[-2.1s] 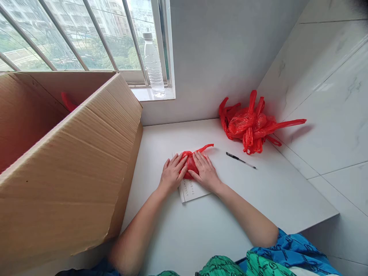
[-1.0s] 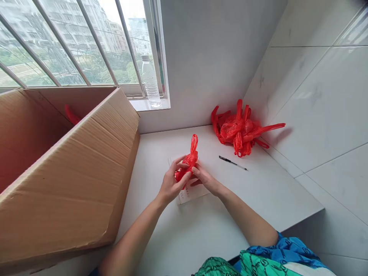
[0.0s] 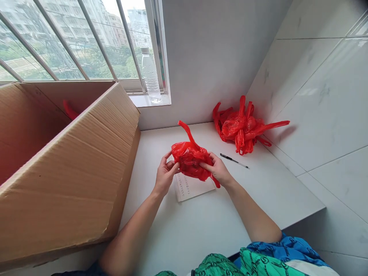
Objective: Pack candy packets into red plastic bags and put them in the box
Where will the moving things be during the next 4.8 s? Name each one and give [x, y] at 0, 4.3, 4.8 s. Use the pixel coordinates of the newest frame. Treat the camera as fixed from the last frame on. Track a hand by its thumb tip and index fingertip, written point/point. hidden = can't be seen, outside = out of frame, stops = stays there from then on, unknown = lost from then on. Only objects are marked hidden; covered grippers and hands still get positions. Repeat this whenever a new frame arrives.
red plastic bag: [231, 126] [217, 127] [189, 162]
right hand: [200, 163]/[200, 155] [221, 128]/[220, 126] [199, 166]/[200, 159]

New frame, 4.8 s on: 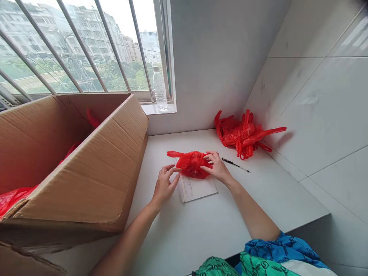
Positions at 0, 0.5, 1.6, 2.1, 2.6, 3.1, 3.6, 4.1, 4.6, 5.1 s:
red plastic bag: [193, 164] [195, 165] [200, 170] stops
left hand: [180, 175]/[183, 170] [174, 166]/[175, 161] [194, 179]/[193, 166] [192, 181]/[196, 165] [192, 181]/[194, 167] stops
right hand: [202, 168]/[203, 161] [215, 162]/[207, 157] [192, 172]/[192, 160] [193, 175]/[192, 162] stops

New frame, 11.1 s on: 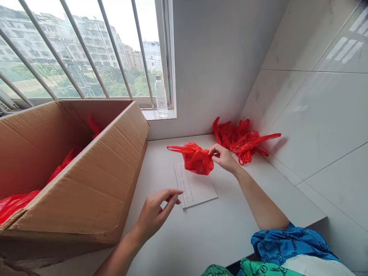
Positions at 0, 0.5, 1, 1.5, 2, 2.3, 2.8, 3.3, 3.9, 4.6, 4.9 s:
red plastic bag: [197, 159] [194, 167] [194, 174] [197, 180] [195, 182] stops
left hand: [176, 197]/[182, 195] [183, 166]/[181, 154] [183, 170]/[181, 164] [194, 186]/[193, 173] stops
right hand: [213, 157]/[210, 156] [205, 167]/[205, 164] [211, 167]/[206, 162] [197, 173]/[195, 169] [192, 180]/[193, 168] stops

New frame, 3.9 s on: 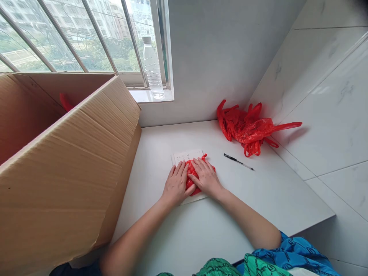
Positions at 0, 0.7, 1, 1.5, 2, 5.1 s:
red plastic bag: [193, 176] [193, 177] [193, 177] [193, 177] [196, 176] [32, 141]
left hand: [193, 183]/[189, 166] [193, 183]/[189, 166] [193, 183]/[189, 166] [193, 182]/[189, 166] [191, 175]/[188, 162] outside

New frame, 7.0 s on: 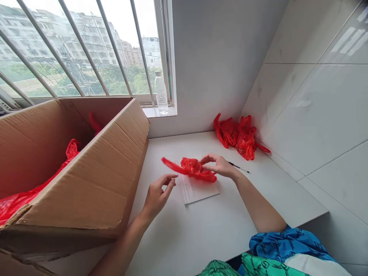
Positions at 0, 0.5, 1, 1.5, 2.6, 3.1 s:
red plastic bag: [195, 169] [193, 171] [194, 175] [192, 181] stops
left hand: [174, 181]/[178, 178] [189, 178]/[189, 177] [184, 168]/[184, 166] [188, 172]/[190, 169] [198, 186]/[192, 167] [198, 187]/[192, 168]
right hand: [204, 165]/[202, 163] [199, 172]/[199, 171] [205, 167]/[209, 170] [200, 167]/[200, 166] unknown

